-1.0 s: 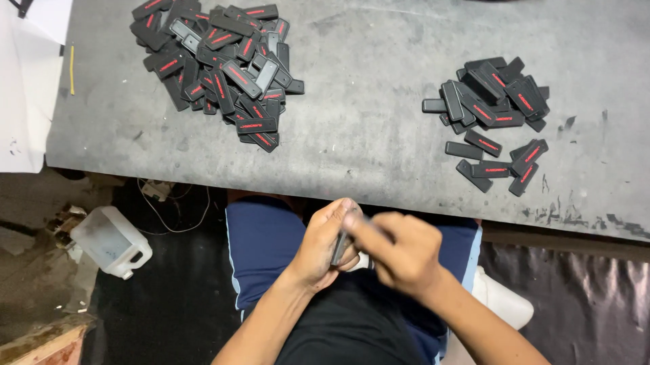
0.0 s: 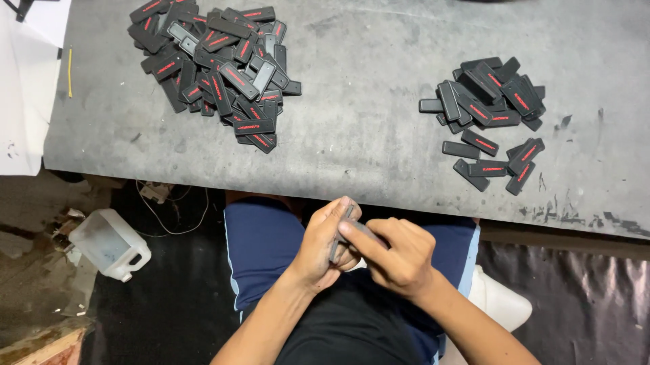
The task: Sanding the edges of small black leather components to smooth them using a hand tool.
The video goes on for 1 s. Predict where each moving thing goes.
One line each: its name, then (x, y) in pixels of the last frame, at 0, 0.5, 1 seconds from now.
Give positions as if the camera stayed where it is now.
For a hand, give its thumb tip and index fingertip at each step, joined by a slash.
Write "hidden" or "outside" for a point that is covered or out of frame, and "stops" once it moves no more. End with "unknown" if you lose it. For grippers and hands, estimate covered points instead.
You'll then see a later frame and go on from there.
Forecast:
small sanding tool: (367, 234) (360, 254) (404, 183)
right hand: (361, 239)/(344, 227) (371, 288)/(336, 248) (405, 185)/(393, 159)

